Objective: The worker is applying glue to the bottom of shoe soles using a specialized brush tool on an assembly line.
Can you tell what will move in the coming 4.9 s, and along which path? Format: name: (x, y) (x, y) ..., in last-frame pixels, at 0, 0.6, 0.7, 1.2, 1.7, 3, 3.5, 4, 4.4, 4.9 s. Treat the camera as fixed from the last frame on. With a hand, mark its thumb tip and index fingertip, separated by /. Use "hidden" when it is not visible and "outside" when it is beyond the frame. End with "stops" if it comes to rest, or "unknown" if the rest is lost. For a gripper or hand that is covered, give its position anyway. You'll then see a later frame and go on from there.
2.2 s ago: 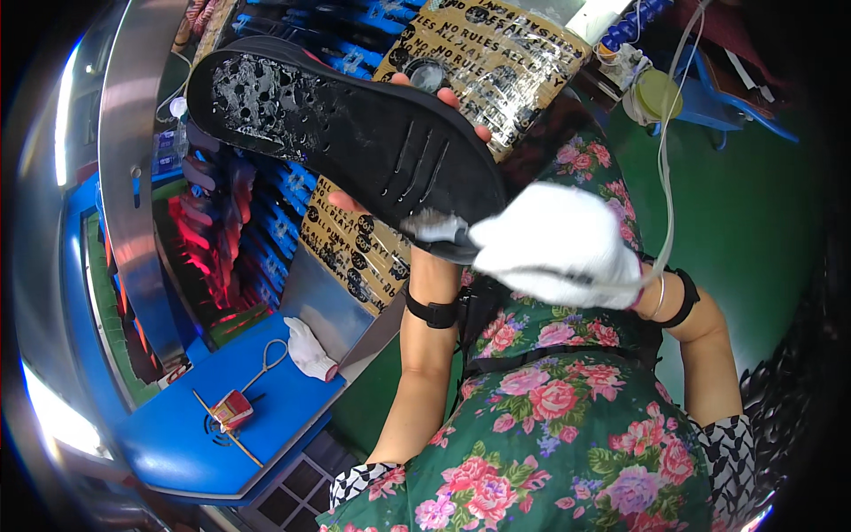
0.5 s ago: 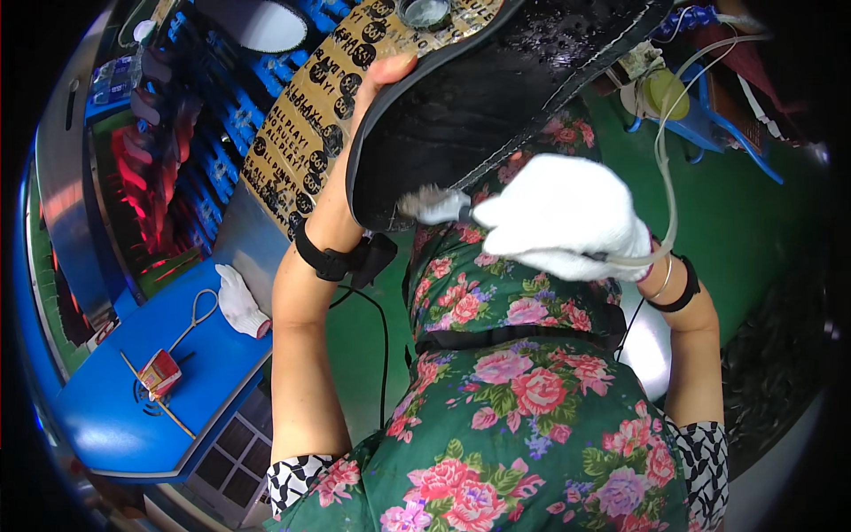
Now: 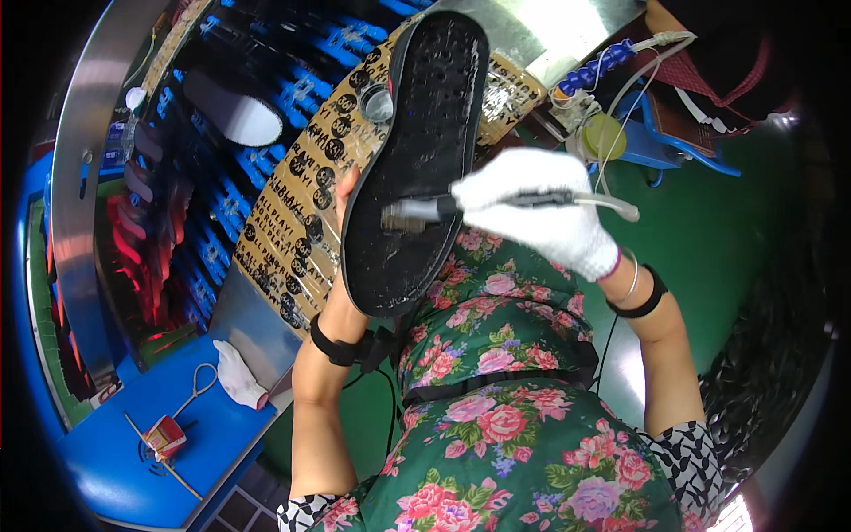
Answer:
glue brush with feed tube: (449, 207) (423, 221) (412, 265) (421, 341) (623, 38) (683, 30) (692, 81) (666, 75) (514, 50) (419, 98)
black shoe sole with red accent: (419, 160) (394, 168) (392, 179) (385, 147) (477, 167) (504, 171) (484, 156) (417, 164) (384, 191) (316, 234)
left hand: (340, 162)/(434, 152) (291, 177)/(386, 138) (285, 172)/(398, 129) (301, 170)/(394, 133) (413, 206)/(465, 181) (461, 243)/(475, 162) (467, 257)/(455, 149) (398, 243)/(418, 165) (359, 267)/(397, 184) (284, 291)/(351, 210)
right hand: (482, 208)/(477, 194) (468, 263)/(451, 247) (466, 301)/(435, 296) (457, 326)/(453, 319) (676, 91)/(651, 42) (721, 62)/(703, 43) (724, 111)/(712, 91) (698, 102)/(684, 86) (542, 77)/(545, 53) (443, 103)/(438, 84)

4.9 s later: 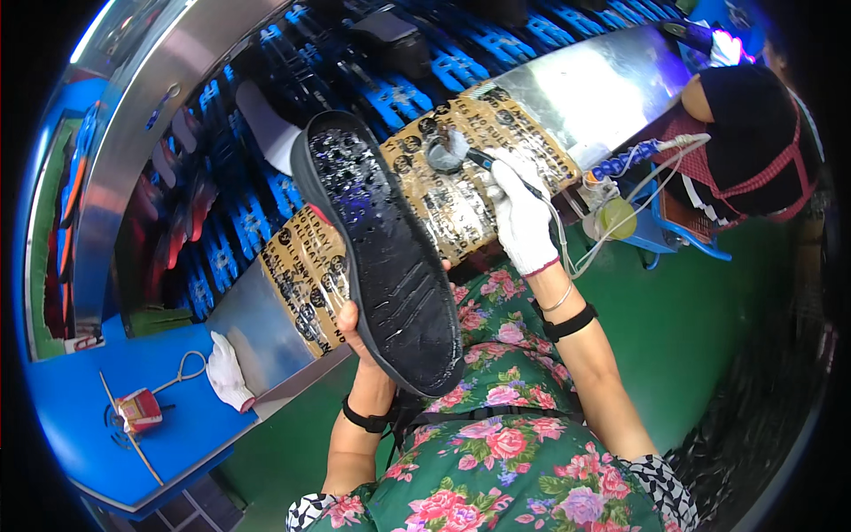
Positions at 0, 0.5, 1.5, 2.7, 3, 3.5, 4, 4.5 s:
glue brush with feed tube: (479, 158) (511, 104) (510, 63) (479, 177) (470, 178) (472, 166) (488, 165) (502, 173)
black shoe sole with red accent: (380, 253) (429, 239) (479, 277) (110, 67) stops
black shoe sole with red accent: hidden hidden hidden outside outside outside (141, 75) (408, 293)
left hand: (333, 297)/(406, 241) (428, 298)/(413, 229) (471, 305)/(468, 253) (74, 145)/(86, 120) (137, 25)/(144, 15) outside (87, 247)/(74, 227) (339, 186)/(364, 187)
right hand: (499, 168)/(496, 151) (526, 138)/(523, 115) (497, 130)/(492, 116) (490, 191)/(490, 178) (486, 183)/(481, 171) (482, 173)/(484, 164) (501, 169)/(503, 158) (525, 188)/(514, 160)

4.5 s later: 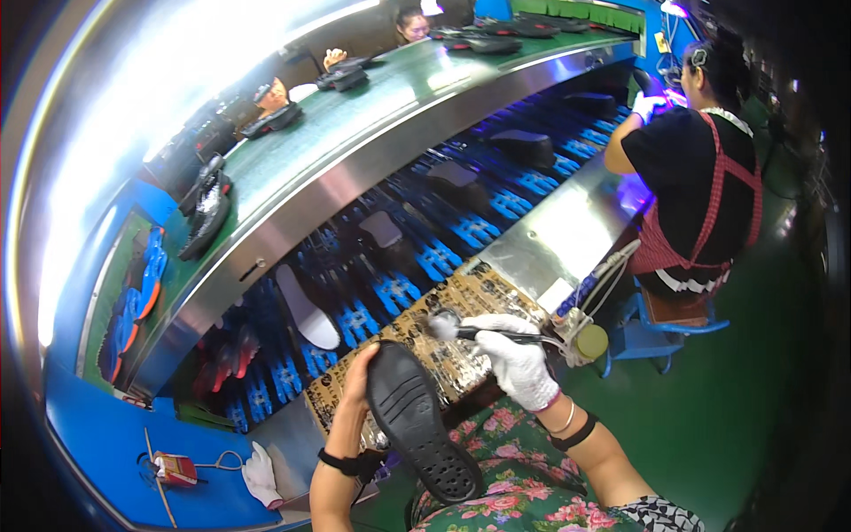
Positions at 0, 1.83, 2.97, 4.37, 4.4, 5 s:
glue brush with feed tube: (468, 332) (423, 363) (444, 367) (436, 410) (437, 414) (439, 420)
black shoe sole with red accent: (420, 423) (445, 361) hidden (404, 347) stops
left hand: (370, 346)/(388, 348) (401, 407)/(444, 369) unknown
right hand: (484, 339)/(476, 323) (444, 384)/(430, 367) (462, 393)/(455, 380) (454, 422)/(448, 414) (456, 421)/(451, 412) (458, 435)/(452, 422)

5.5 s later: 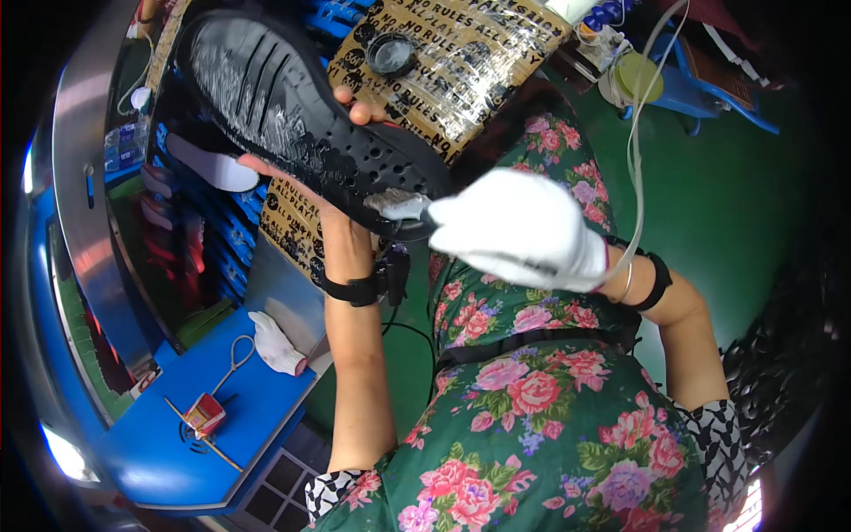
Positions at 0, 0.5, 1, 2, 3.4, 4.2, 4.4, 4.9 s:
glue brush with feed tube: (428, 211) (423, 250) (428, 282) (519, 132) (482, 103) (478, 121) (477, 110) (404, 39)
black shoe sole with red accent: (314, 130) (360, 115) (416, 124) (420, 105) (457, 131) (462, 130) (455, 130) (450, 136)
left hand: (239, 173)/(330, 84) (254, 111)/(395, 58) (331, 64)/(465, 87) (354, 92)/(436, 85) (369, 151)/(479, 128) (388, 169)/(489, 134) (377, 173)/(486, 124) (386, 203)/(498, 134)
right hand: (463, 248)/(443, 237) (460, 276)/(438, 272) (470, 295)/(449, 286) (550, 132)/(529, 105) (517, 108)/(505, 85) (507, 140)/(496, 110) (511, 136)/(505, 105) (472, 93)/(442, 63)

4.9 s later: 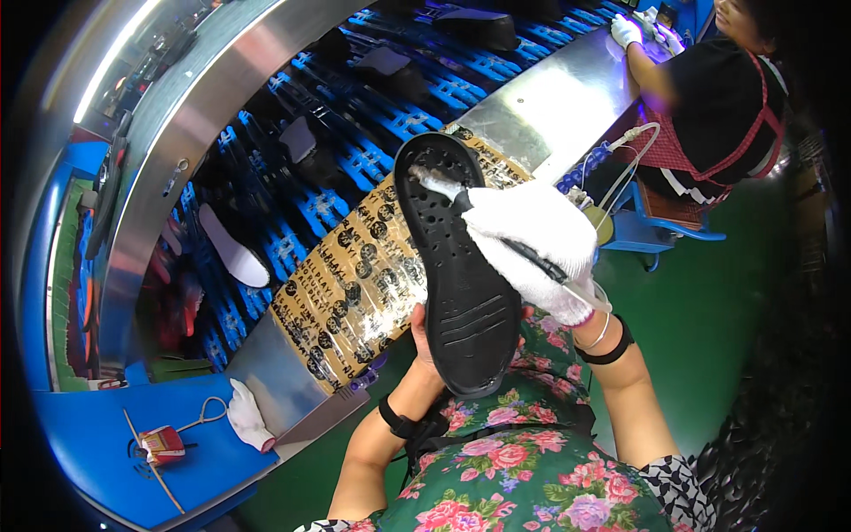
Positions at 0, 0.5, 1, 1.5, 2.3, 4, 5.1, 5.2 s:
glue brush with feed tube: (461, 198) (463, 195) (439, 240) (441, 236) (453, 234) (463, 291) (461, 342) (464, 331)
black shoe sole with red accent: (460, 266) (461, 262) (434, 245) (425, 220) (413, 206) (411, 198) (443, 222) (451, 227)
left hand: (409, 304)/(491, 269) (421, 303)/(487, 277) (387, 292)/(453, 249) (375, 273)/(444, 232) (379, 260)/(451, 200) (361, 246)/(451, 181) (367, 221)/(464, 205) (372, 215)/(450, 206)
right hand: (489, 238)/(480, 218) (485, 238)/(480, 218) (472, 264)/(467, 244) (462, 276)/(456, 262) (479, 282)/(472, 257) (482, 326)/(481, 306) (488, 354)/(481, 346) (493, 348)/(488, 338)

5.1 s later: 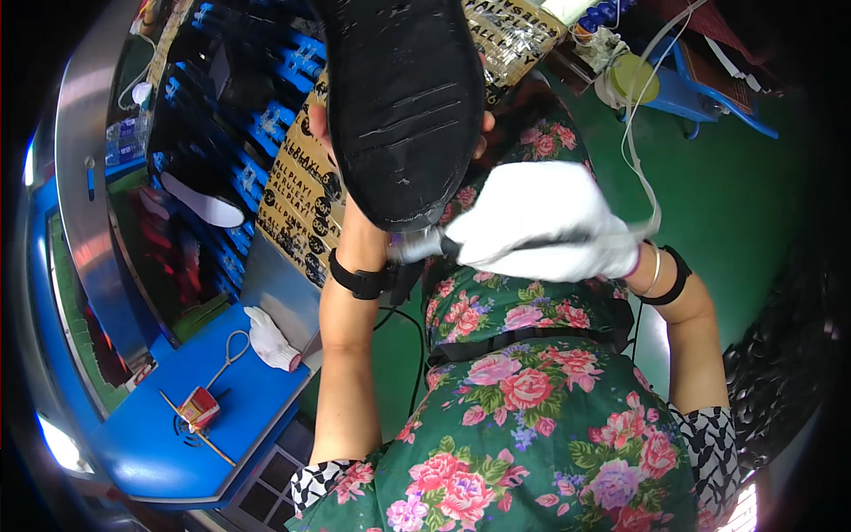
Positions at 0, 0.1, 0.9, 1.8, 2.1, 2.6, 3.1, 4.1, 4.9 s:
glue brush with feed tube: (448, 245) (448, 231) (453, 210) outside (492, 24) (423, 208) (464, 223) (448, 125) (493, 58)
black shoe sole with red accent: (399, 80) (418, 82) (472, 94) (466, 123) (446, 118) (396, 86) (376, 71) (54, 143) (54, 143)
left hand: (292, 109)/(435, 52) (304, 98)/(415, 57) (372, 77)/(432, 74) (387, 125)/(491, 122) (367, 136)/(470, 122) (299, 122)/(424, 75) (289, 134)/(405, 75) (41, 175)/(74, 90) unknown
right hand: (488, 257)/(476, 249) (494, 251)/(483, 239) (499, 235)/(485, 225) (534, 27)/(525, 10) (510, 72)/(493, 57) (458, 245)/(430, 243) (489, 236)/(479, 217) (471, 115)/(457, 105) (517, 56)/(506, 44)

